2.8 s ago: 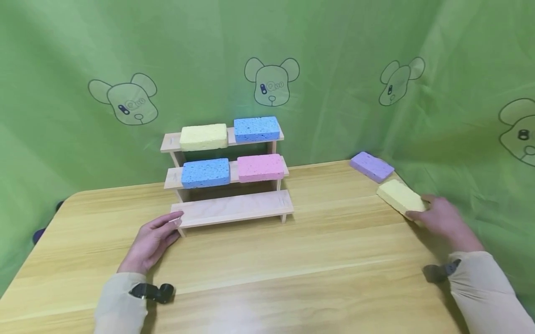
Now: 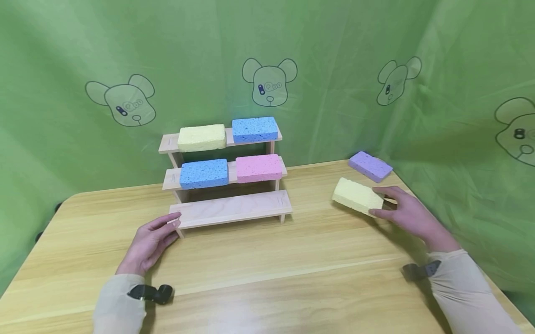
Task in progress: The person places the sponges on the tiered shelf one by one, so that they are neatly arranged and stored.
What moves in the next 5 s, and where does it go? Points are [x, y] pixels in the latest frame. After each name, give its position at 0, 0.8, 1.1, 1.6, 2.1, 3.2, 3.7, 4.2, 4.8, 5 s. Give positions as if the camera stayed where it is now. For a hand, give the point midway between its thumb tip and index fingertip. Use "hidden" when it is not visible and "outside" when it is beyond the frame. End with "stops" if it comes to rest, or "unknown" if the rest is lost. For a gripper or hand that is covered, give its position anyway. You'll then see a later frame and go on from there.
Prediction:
yellow sponge: [358, 197] [346, 196] [342, 197] [336, 198] [329, 200] [302, 202] [295, 202] [287, 203] [270, 205] [266, 205]
right hand: [383, 199] [372, 197] [367, 197] [363, 198] [355, 198] [329, 201] [322, 200] [313, 202] [297, 201] [293, 202]

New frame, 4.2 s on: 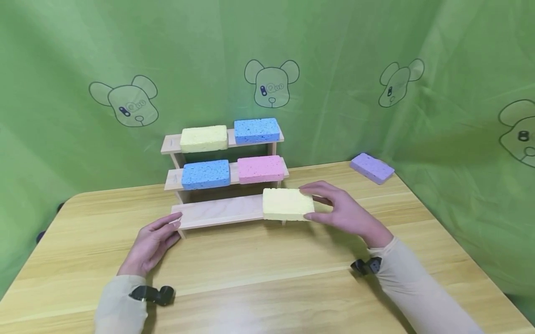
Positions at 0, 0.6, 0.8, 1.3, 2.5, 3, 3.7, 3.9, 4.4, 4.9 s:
yellow sponge: [288, 204] [272, 206] [268, 206] [257, 209] [233, 216] [224, 215] [215, 213] [212, 215] stops
right hand: [314, 203] [299, 203] [295, 203] [284, 206] [262, 212] [252, 211] [243, 209] [240, 211] [237, 212] [248, 211]

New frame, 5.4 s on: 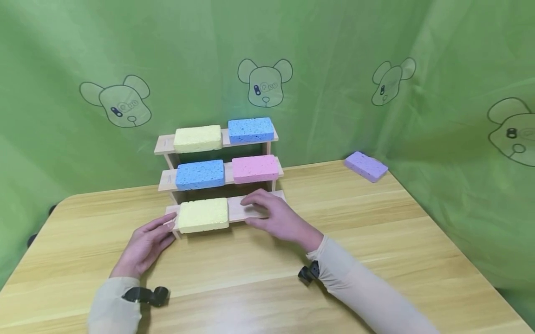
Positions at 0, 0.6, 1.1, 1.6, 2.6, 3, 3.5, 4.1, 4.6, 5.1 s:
right hand: [257, 211] [277, 204] [295, 199] [314, 194] [346, 183] [357, 180] [373, 177] [382, 171] [386, 169] [388, 170]

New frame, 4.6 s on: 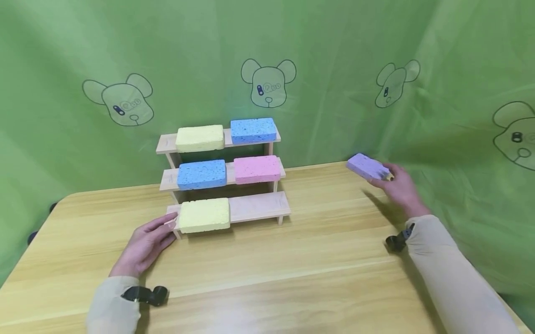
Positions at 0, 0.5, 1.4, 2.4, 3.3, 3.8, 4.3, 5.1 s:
purple sponge: [369, 168] [369, 168] hidden [370, 169] [355, 180] [344, 186] [340, 190] [329, 197]

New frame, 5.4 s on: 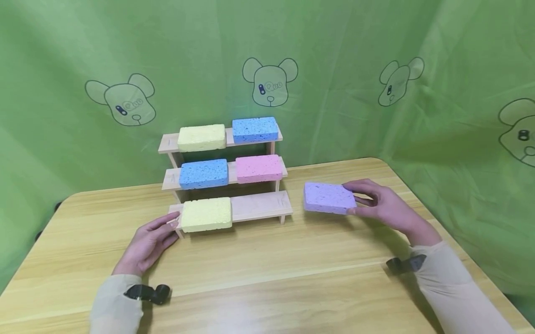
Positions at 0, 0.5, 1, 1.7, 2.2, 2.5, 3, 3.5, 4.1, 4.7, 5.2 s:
purple sponge: [329, 198] [323, 200] [316, 202] [303, 204] [295, 205] [286, 206] [276, 205] [269, 205] [265, 205] stops
right hand: [358, 199] [352, 201] [345, 201] [333, 201] [324, 203] [315, 203] [306, 203] [299, 201] [293, 201] stops

